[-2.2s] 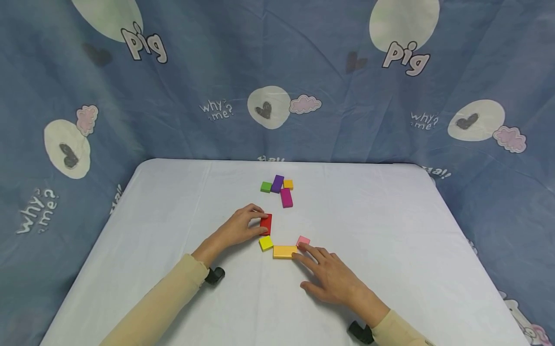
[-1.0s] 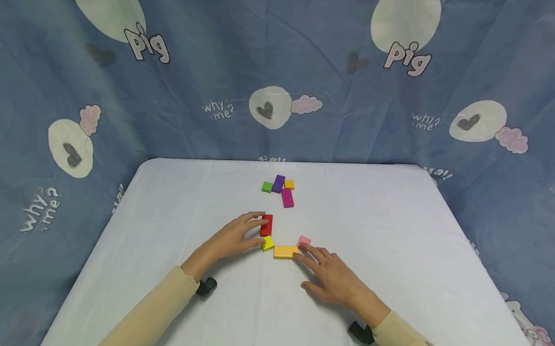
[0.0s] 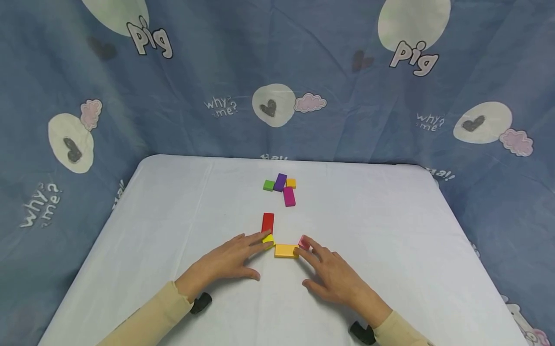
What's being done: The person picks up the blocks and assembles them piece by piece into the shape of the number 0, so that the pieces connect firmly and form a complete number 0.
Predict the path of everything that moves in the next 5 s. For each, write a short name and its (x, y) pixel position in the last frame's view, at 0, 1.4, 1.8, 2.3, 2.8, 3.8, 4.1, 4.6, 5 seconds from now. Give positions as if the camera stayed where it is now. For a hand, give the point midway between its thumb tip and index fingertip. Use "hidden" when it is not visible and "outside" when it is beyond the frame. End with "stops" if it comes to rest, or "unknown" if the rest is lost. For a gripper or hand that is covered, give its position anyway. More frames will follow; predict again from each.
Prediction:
magenta rectangular block: (289, 197) (289, 197) (288, 198) (290, 199) (289, 199) (294, 203) (294, 205) stops
right hand: (291, 264) (284, 203) (281, 201) (281, 198) (278, 193) (282, 197) (283, 198) (285, 201) (287, 202)

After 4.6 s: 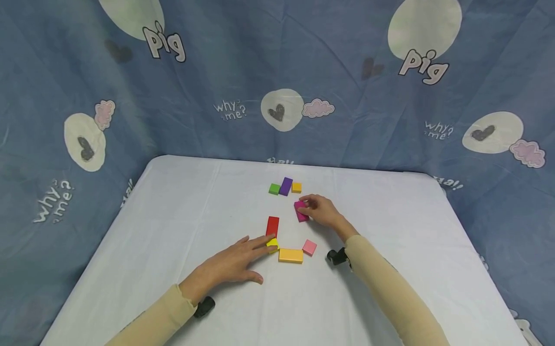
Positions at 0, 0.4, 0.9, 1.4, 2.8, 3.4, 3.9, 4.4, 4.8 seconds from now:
magenta rectangular block: (302, 211) (303, 212) (304, 214) (306, 217) (310, 224) (310, 226) stops
right hand: (291, 205) (292, 206) (294, 208) (296, 211) (300, 218) (301, 220) (301, 222) (301, 223) (301, 218)

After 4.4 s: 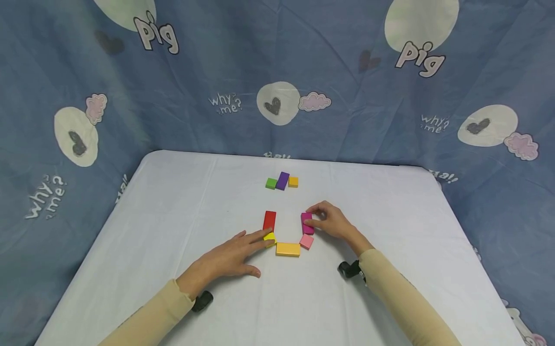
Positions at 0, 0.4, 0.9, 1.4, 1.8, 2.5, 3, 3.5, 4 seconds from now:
right hand: (298, 217) (298, 212) (299, 239) (299, 249) stops

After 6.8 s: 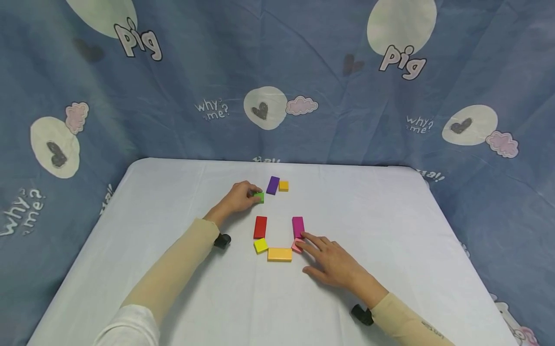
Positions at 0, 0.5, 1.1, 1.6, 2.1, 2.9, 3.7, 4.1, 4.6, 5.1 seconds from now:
small green square block: (259, 197) (259, 199) (261, 203) (261, 205) (264, 206) stops
left hand: (253, 195) (253, 198) (253, 200) (254, 203) (257, 204) (258, 207) (258, 209) (258, 209) (256, 206) (248, 218)

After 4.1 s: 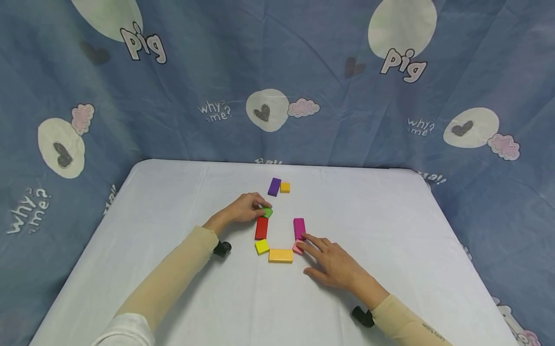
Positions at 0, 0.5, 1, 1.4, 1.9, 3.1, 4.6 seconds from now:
left hand: (260, 210) (257, 207) (250, 218) (252, 242) (251, 258) (251, 249) unknown

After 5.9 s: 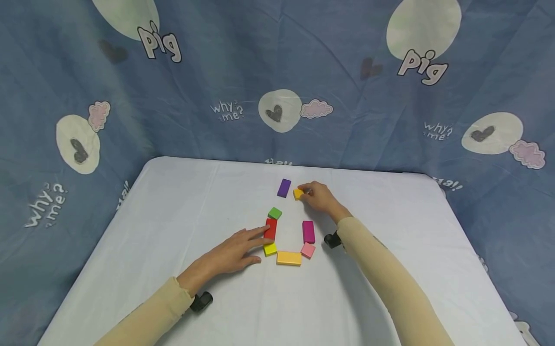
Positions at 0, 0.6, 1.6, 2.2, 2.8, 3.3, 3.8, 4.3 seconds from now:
small orange-yellow square block: (298, 193) (300, 195) (302, 201) (302, 205) (302, 209) (303, 212) stops
right hand: (291, 192) (293, 193) (293, 197) (293, 202) (294, 205) stops

